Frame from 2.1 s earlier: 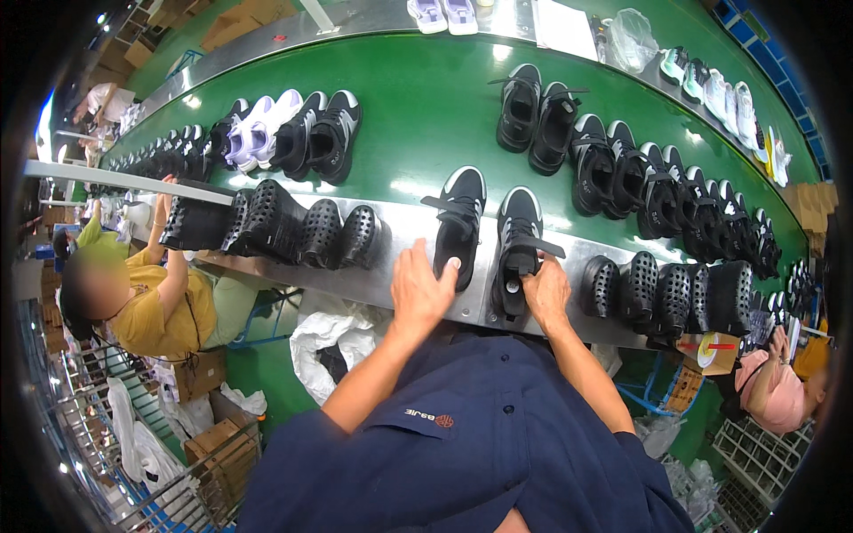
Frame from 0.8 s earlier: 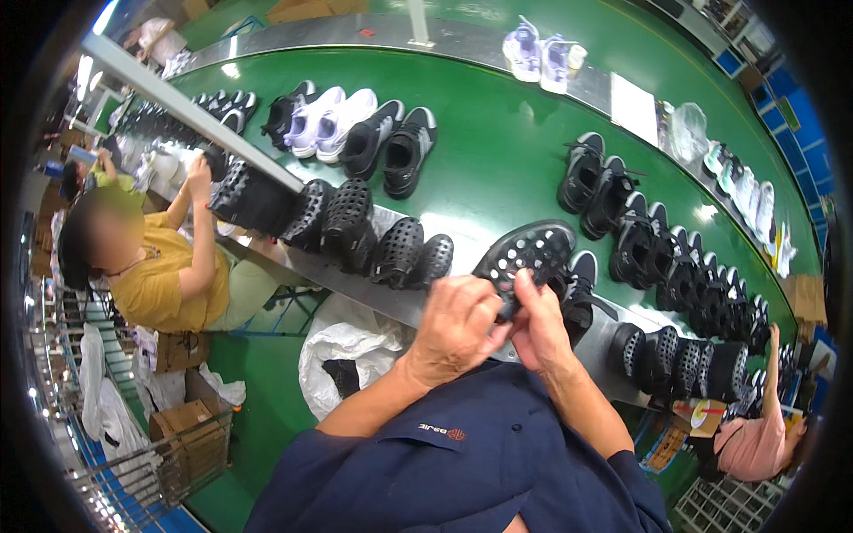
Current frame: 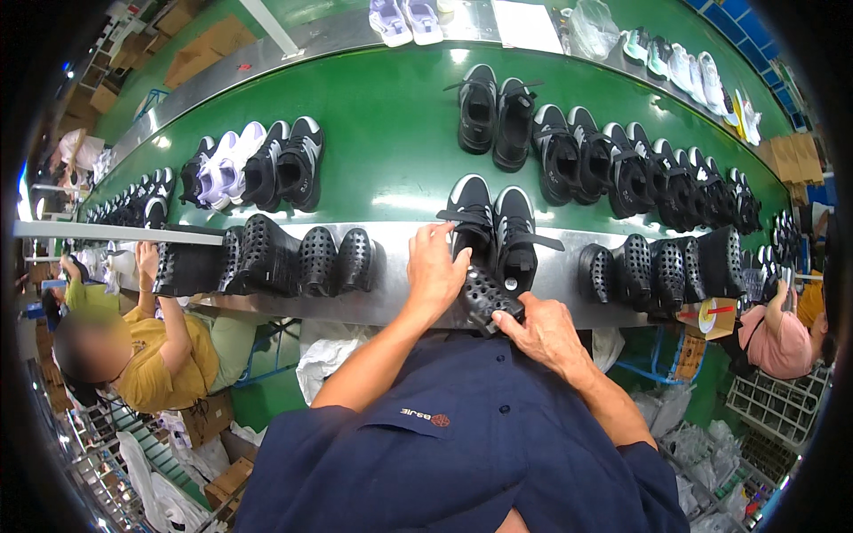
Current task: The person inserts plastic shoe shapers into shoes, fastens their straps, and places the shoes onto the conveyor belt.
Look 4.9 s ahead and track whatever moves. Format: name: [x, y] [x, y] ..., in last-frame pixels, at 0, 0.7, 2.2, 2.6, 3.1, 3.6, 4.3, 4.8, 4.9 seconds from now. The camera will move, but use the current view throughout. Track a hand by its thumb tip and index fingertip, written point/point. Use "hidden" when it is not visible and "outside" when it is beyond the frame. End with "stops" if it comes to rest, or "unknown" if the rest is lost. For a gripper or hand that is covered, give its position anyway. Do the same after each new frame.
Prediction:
black and grey strap sneaker: [471, 224] [457, 228] [454, 246] [452, 239] [410, 206] [329, 154] [313, 155] stops
black and grey strap sneaker: [514, 240] [514, 240] [514, 240] [514, 240] [461, 204] [381, 141] [354, 152] stops
black perforated plastic shoe shaper: [489, 298] [472, 248] hidden hidden hidden hidden hidden hidden hidden
black and grey strap sneaker: [476, 108] [476, 108] [476, 108] [476, 108] [476, 108] [476, 108] [435, 157] [446, 237] [454, 255]
black and grey strap sneaker: [513, 124] [513, 124] [513, 124] [513, 124] [513, 124] [513, 124] [474, 146] [502, 244] [507, 251]
left hand: [464, 249]/[453, 228] [463, 234]/[465, 229] [431, 267]/[429, 259] [450, 306]/[466, 286] [461, 261]/[448, 248] [398, 183]/[396, 158] [497, 158]/[458, 155] [486, 292]/[467, 270] [473, 263]/[473, 226]
right hand: [499, 316]/[524, 314] [458, 263]/[472, 246] [503, 203]/[492, 209] [554, 271]/[567, 259] [541, 218]/[557, 184] [550, 185]/[565, 181] [557, 282]/[554, 279] [615, 304]/[612, 305] [678, 315]/[679, 317]

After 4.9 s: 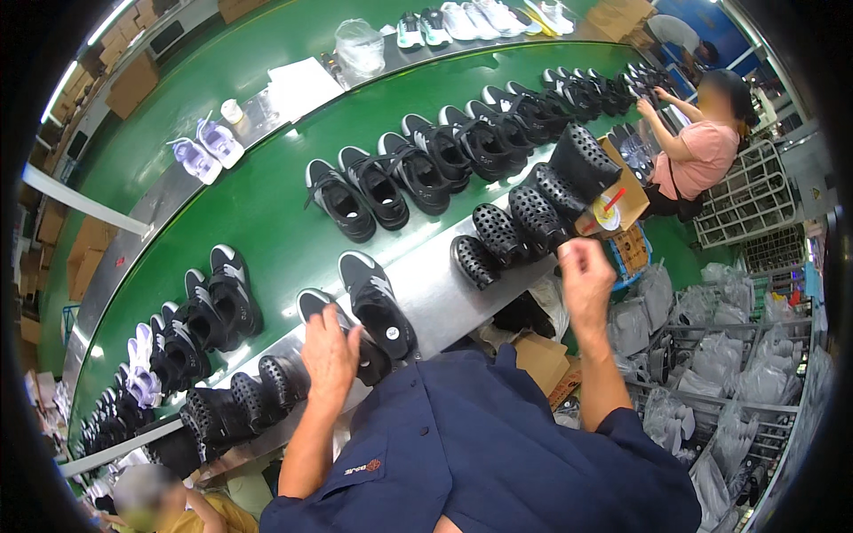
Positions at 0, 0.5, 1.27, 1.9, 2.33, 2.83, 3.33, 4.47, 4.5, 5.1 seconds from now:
black and grey strap sneaker: [341, 333] [338, 333] [338, 333] [338, 333] [364, 300] [346, 317] [346, 317] [356, 293] [354, 293] [340, 305]
black and grey strap sneaker: [376, 304] [382, 310] [381, 272] [387, 280] [399, 284] [384, 291] stops
black perforated plastic shoe shaper: [557, 191] [565, 187] [408, 289] hidden hidden hidden hidden hidden hidden hidden
black perforated plastic shoe shaper: hidden hidden hidden [197, 430] [197, 430] [197, 430] [199, 368] [402, 339] [402, 339] [367, 318]
left hand: [357, 331]/[334, 305] [372, 313]/[359, 300] [400, 284]/[390, 281] [396, 311]/[371, 283] [377, 331]/[363, 310] [207, 452]/[199, 458] [243, 422]/[211, 428] [373, 329]/[363, 312] [373, 330]/[365, 310] [349, 304]/[348, 300]
right hand: [564, 247]/[569, 247] [574, 214]/[594, 206] [408, 311]/[418, 294] [410, 287]/[418, 270] [416, 295]/[429, 277] [407, 344]/[418, 338] [330, 353]/[327, 326] [415, 352]/[441, 333] [416, 350]/[441, 330] [371, 343]/[379, 326]

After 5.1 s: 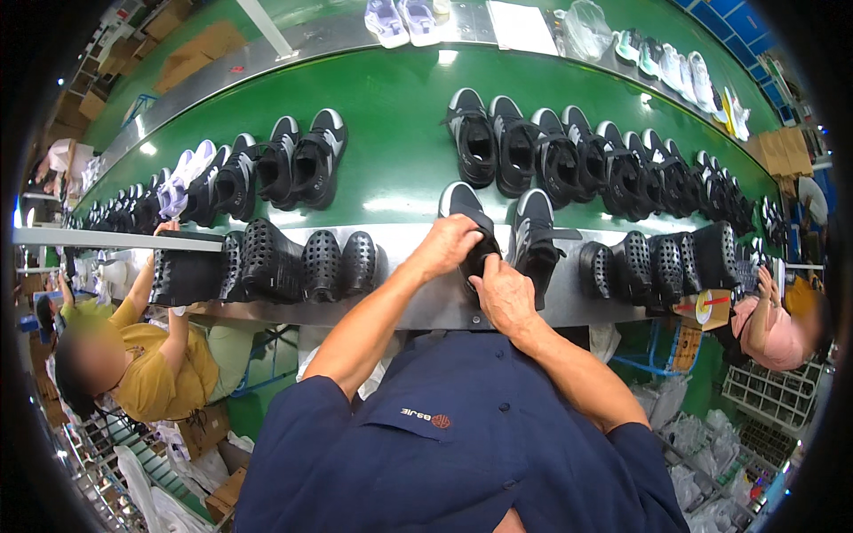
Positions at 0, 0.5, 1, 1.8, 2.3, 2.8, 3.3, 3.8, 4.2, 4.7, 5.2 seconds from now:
black and grey strap sneaker: [469, 229] [473, 231] [468, 239] [464, 242] [460, 245] [452, 245] [448, 258] [447, 301] [450, 308] [447, 308] [421, 246]
left hand: [481, 234]/[479, 230] [482, 259]/[484, 237] [465, 253]/[469, 244] [457, 281]/[452, 264] [454, 279]/[446, 285] [442, 280]/[437, 273] [435, 299]/[415, 281] [408, 322]/[420, 276] [404, 315]/[435, 275] [402, 315]/[411, 266] [420, 283]/[397, 261]
right hand: [473, 281]/[492, 270] [499, 261]/[512, 243] [483, 260]/[493, 264] [452, 280]/[458, 291] [456, 284]/[463, 286] [451, 287]/[462, 286] [451, 293]/[461, 294] [475, 301]/[478, 298] [455, 297]/[463, 298] [429, 293]/[433, 283] [438, 268]/[438, 256]

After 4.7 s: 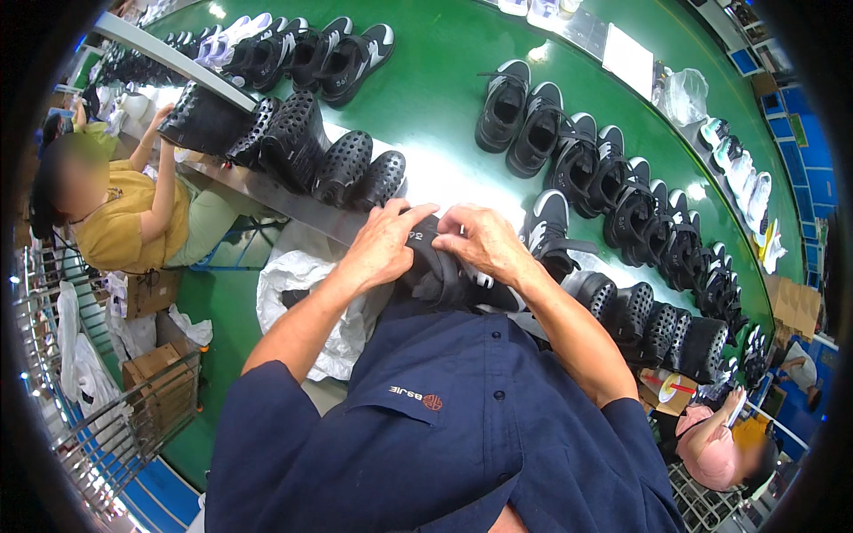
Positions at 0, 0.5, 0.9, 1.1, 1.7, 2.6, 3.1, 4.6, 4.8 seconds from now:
black and grey strap sneaker: [446, 264] [445, 195] stops
black and grey strap sneaker: [548, 237] [548, 237] [548, 237] [548, 237] [551, 255] [543, 255] [542, 259] [528, 259] [520, 255]
left hand: [400, 250]/[432, 207] [428, 230]/[415, 199] [423, 228]/[414, 207] [473, 265]/[470, 259] [522, 253]/[526, 246] [512, 280]/[506, 275] [520, 289]/[508, 281] [493, 286]/[482, 280] [497, 282]/[482, 276]
right hand: [440, 239]/[447, 232] [454, 223]/[461, 211] [475, 241]/[483, 232] [561, 289]/[575, 289] [512, 274]/[493, 295] [492, 276]/[485, 293] [496, 290]/[498, 300] [497, 288]/[501, 294] [482, 286]/[486, 292]

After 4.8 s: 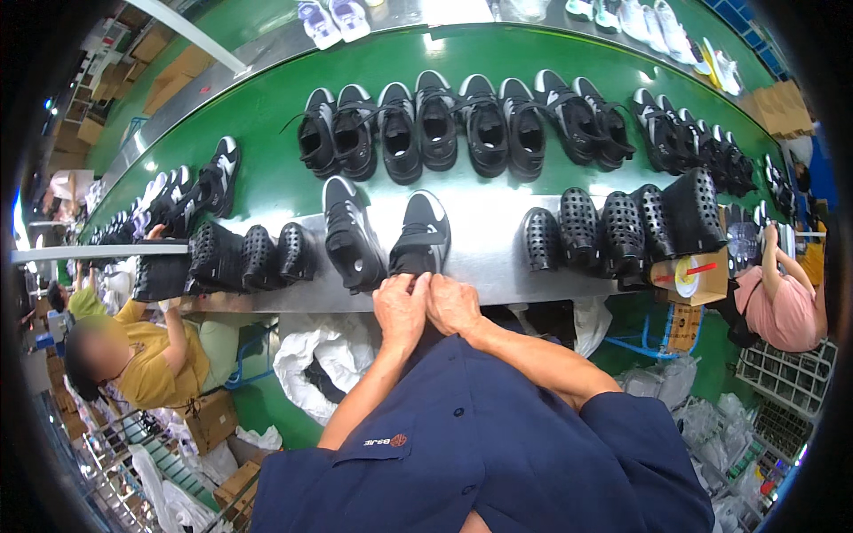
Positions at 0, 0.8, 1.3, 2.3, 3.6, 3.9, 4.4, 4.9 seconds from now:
black and grey strap sneaker: [566, 117] [566, 117] [566, 117] [566, 117] [566, 117] [566, 117] [566, 117] [545, 107]
black and grey strap sneaker: [601, 123] [601, 123] [601, 123] [601, 123] [601, 123] [601, 123] [601, 123] [583, 107]
left hand: [427, 277]/[415, 279] [429, 272]/[420, 278] [419, 268]/[412, 280] [412, 268]/[411, 278] [427, 273]/[426, 268] [428, 278]/[429, 264] [405, 306]/[410, 299] [397, 324]/[396, 289]
right hand: [424, 287]/[436, 289] [460, 264]/[467, 265] [419, 234]/[424, 247] [435, 263]/[439, 269] [444, 277]/[454, 264] [443, 271]/[454, 259] [471, 203]/[484, 177] [568, 139]/[587, 134]

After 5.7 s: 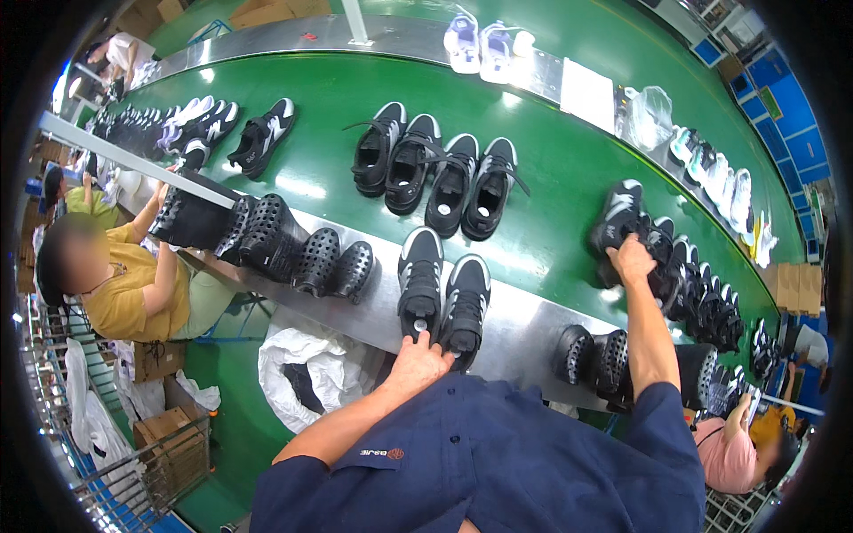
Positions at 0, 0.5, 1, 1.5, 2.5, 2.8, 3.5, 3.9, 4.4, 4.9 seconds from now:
black and grey strap sneaker: [420, 285] [420, 285] [415, 283] [426, 220] [317, 147] stops
black and grey strap sneaker: [464, 310] [464, 310] [461, 311] [470, 257] [350, 166] stops
black and grey strap sneaker: [378, 148] [378, 148] [378, 148] [456, 104] [442, 244] [449, 264] stops
black and grey strap sneaker: [412, 164] [412, 164] [412, 164] [491, 126] [479, 267] [481, 273] [483, 309] [484, 321] [488, 296] [484, 296]
black and grey strap sneaker: [452, 185] [451, 186] [544, 170] stops
black and grey strap sneaker: [489, 189] [489, 182] [575, 193] stops
black and grey strap sneaker: [616, 229] [609, 203] stops
black and grey strap sneaker: [638, 247] [619, 246] stops
left hand: [439, 365]/[440, 356] [442, 367]/[440, 362] [444, 365]/[440, 362] [446, 310]/[444, 309] [445, 292]/[455, 262] [478, 293]/[481, 276] [502, 253]/[497, 261] [503, 295]/[500, 277] [495, 306]/[494, 298] [488, 312]/[497, 297]
right hand: [610, 248]/[627, 239] [451, 227]/[468, 220] [392, 196]/[396, 164] [456, 120]/[479, 111] [455, 334]/[456, 314] [492, 305]/[506, 297] [510, 316]/[512, 321] [509, 318]/[511, 326] [610, 369]/[627, 366] [644, 388]/[658, 397]

